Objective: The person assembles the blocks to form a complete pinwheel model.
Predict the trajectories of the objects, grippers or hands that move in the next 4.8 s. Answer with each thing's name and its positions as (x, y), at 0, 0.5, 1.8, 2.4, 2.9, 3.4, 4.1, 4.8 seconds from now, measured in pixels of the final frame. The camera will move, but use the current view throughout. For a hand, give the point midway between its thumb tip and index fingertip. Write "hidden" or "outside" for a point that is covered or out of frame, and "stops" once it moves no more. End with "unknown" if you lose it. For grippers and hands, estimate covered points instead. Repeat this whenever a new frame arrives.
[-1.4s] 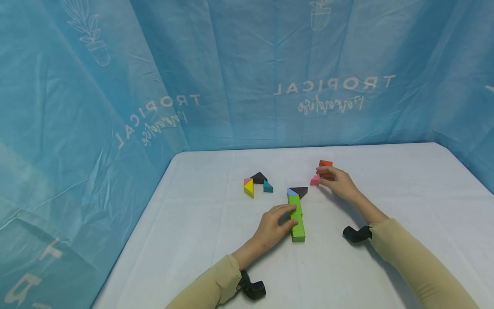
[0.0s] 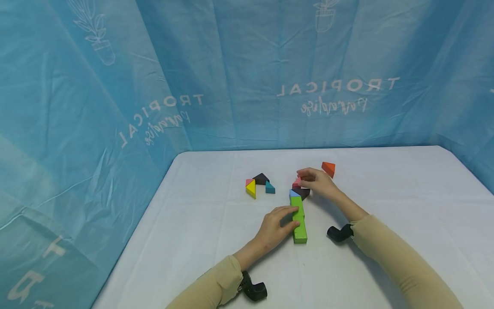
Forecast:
right hand: (292, 177) (291, 178) (302, 167) (326, 162) (326, 166) stops

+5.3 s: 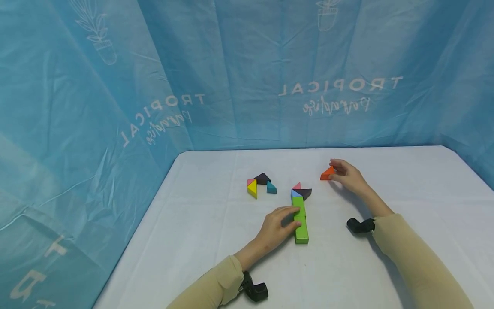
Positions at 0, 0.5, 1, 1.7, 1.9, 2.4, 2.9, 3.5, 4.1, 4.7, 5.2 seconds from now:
orange triangular block: (328, 174) (328, 174) (329, 163) (304, 165) (298, 166) (295, 172) (297, 177) (297, 178) (294, 180) stops
right hand: (324, 168) (326, 167) (327, 157) (301, 158) (295, 159) (290, 165) (292, 171) (291, 169) (287, 174) (291, 166) (296, 196)

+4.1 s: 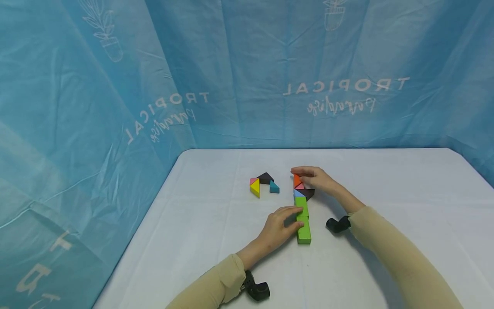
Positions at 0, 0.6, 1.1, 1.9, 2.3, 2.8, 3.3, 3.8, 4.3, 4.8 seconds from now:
teal triangular block: (274, 188) (274, 188) (274, 188) (274, 188) (274, 188) (274, 188) (274, 186) (274, 187) (277, 186) (287, 183)
left hand: (297, 215) (297, 214) (298, 214) (297, 215) (292, 207) (266, 178) (272, 179) (269, 181) (271, 182) (279, 179)
right hand: (290, 174) (295, 166) (299, 196) (299, 214) stops

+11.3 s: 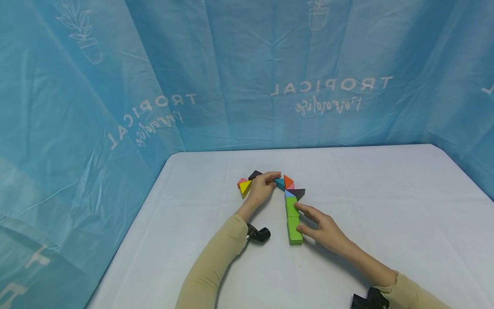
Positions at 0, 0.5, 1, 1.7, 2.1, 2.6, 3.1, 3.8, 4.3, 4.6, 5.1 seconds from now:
yellow triangular block: (245, 187) (245, 187) (245, 187) (245, 187) (246, 187) (247, 185) (247, 183) (269, 184) (271, 185) (272, 185) (275, 185)
left hand: (272, 178) (272, 177) (267, 172) (237, 181) (237, 186) (240, 183) (242, 181) (262, 179) (265, 181) stops

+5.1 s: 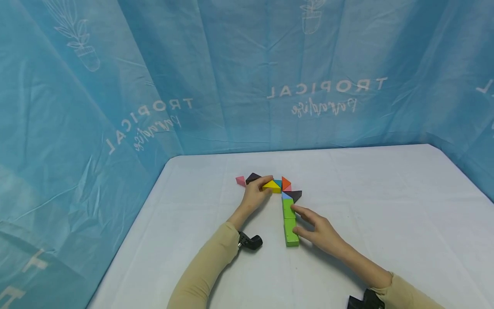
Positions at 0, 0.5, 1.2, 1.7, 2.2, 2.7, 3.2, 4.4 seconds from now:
left hand: (266, 182) (267, 183) (245, 172) (235, 177) (239, 177) (238, 178) (237, 181) (236, 183)

